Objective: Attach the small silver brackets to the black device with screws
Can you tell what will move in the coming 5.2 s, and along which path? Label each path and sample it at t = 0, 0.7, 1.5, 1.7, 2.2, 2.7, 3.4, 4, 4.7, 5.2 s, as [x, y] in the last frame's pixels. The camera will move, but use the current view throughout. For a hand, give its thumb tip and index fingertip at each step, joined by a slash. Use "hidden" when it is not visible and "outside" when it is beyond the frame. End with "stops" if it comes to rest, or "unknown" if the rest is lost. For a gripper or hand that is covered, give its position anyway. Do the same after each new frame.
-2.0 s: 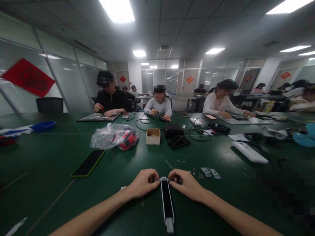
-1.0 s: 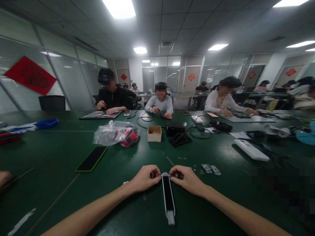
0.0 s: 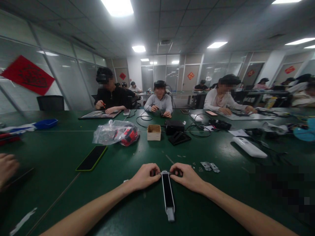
right hand: [172, 176]/[170, 174] [171, 176]/[169, 175] [171, 176]/[169, 176] [171, 177]/[169, 175] [175, 171]/[173, 166] [206, 169]/[204, 169] [203, 168]/[202, 169] [174, 173]/[174, 176] [166, 175]/[164, 179] [175, 169]/[173, 171]

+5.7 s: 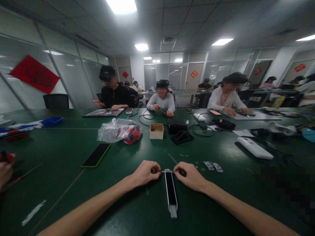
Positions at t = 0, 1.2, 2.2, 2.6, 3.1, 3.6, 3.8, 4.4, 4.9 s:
right hand: [176, 172]/[174, 173] [177, 173]/[175, 174] [176, 173]/[174, 174] [176, 173]/[174, 173] [176, 173]/[175, 173] [179, 170]/[177, 169] [193, 149]/[192, 150] [207, 171]/[204, 168] [208, 170]/[207, 171]

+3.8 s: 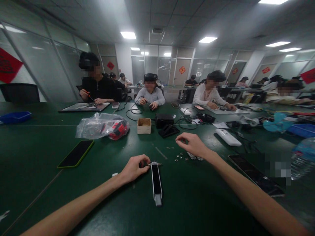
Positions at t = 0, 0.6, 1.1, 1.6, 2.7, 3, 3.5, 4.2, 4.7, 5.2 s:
right hand: [178, 142]/[176, 143] [190, 161]/[187, 158] [190, 160]/[190, 161] [174, 160]/[171, 160] [164, 165]/[162, 165] [164, 165]/[162, 165] [164, 165]/[161, 166] [162, 162]/[160, 162] [164, 163]/[160, 163] [163, 165]/[160, 164]

